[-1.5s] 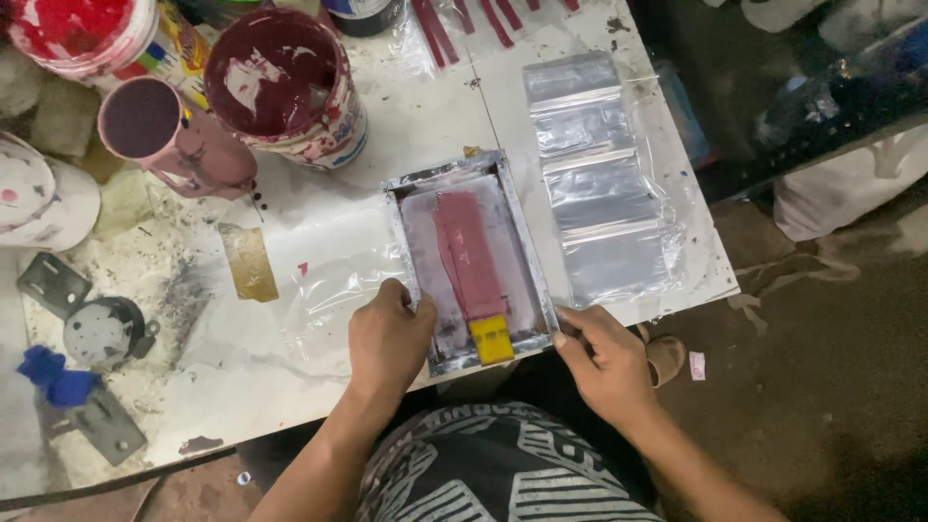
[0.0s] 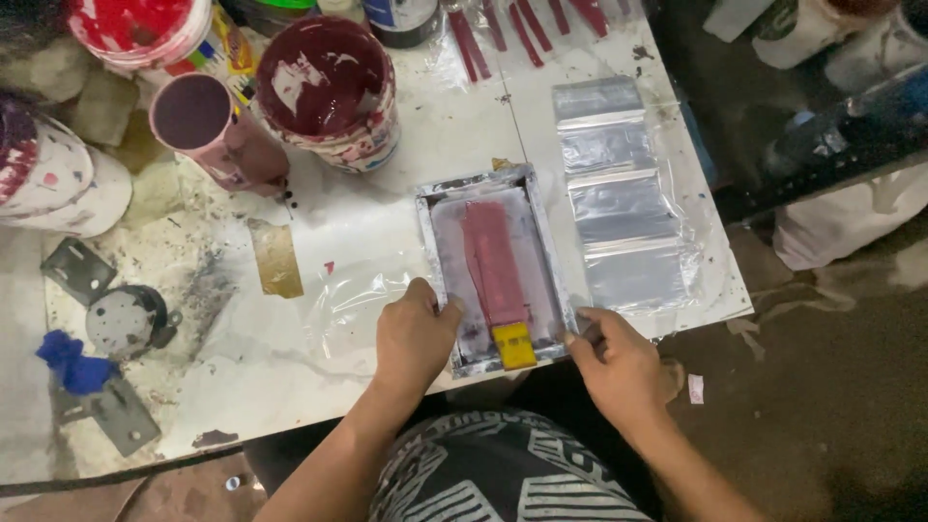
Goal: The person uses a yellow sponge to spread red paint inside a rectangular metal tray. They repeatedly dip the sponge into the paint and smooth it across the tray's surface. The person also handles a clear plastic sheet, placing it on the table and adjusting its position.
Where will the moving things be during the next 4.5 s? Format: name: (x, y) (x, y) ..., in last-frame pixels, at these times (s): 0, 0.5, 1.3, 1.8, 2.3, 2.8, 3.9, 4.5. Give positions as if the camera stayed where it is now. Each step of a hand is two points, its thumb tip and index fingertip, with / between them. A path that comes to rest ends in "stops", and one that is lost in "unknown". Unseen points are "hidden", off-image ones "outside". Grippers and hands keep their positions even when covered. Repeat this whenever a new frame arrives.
paint-stained metal stirring spatula: hidden (368, 107) (368, 107) (344, 93) (342, 94) (328, 87) (346, 86) (338, 64)
left hand: (453, 302)/(429, 319) (458, 309)/(431, 268) (349, 312)/(321, 279) (363, 180)/(282, 149) (364, 173)/(288, 141) (361, 174)/(297, 140) (359, 170)/(303, 129) (354, 169)/(305, 131)
right hand: (568, 336)/(582, 315) (568, 337)/(570, 321) (368, 142)/(385, 62) (341, 73)/(347, 67) (336, 63)/(346, 61) (324, 63)/(330, 62) (326, 63)/(340, 77) (334, 47)/(344, 56)

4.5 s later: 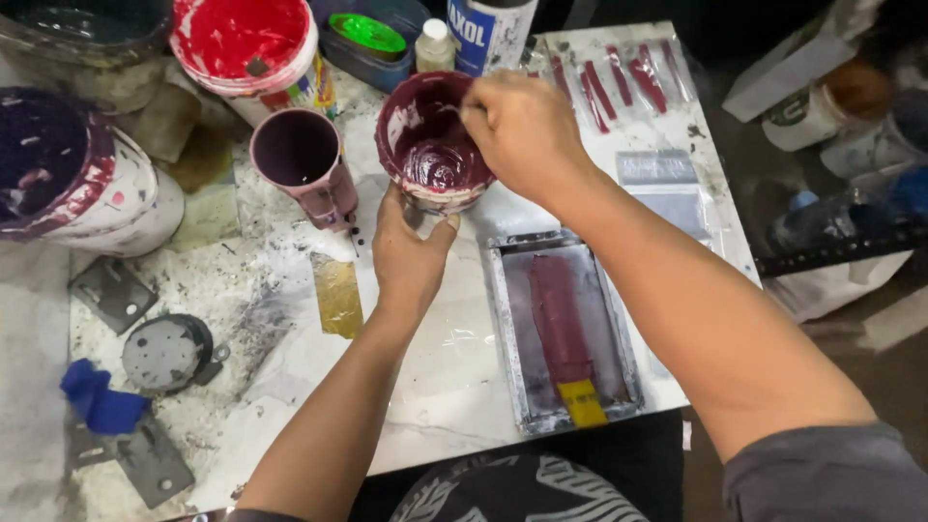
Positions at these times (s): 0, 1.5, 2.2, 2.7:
paint-stained metal stirring spatula: (460, 119) (531, 161) (544, 153) (532, 160)
left hand: (453, 217)/(402, 174) (484, 398)/(456, 347) (482, 412)/(459, 356) (477, 414)/(454, 359)
right hand: (470, 106)/(472, 114) (614, 177)/(608, 177) (616, 184)/(620, 185) (612, 191)/(602, 185)

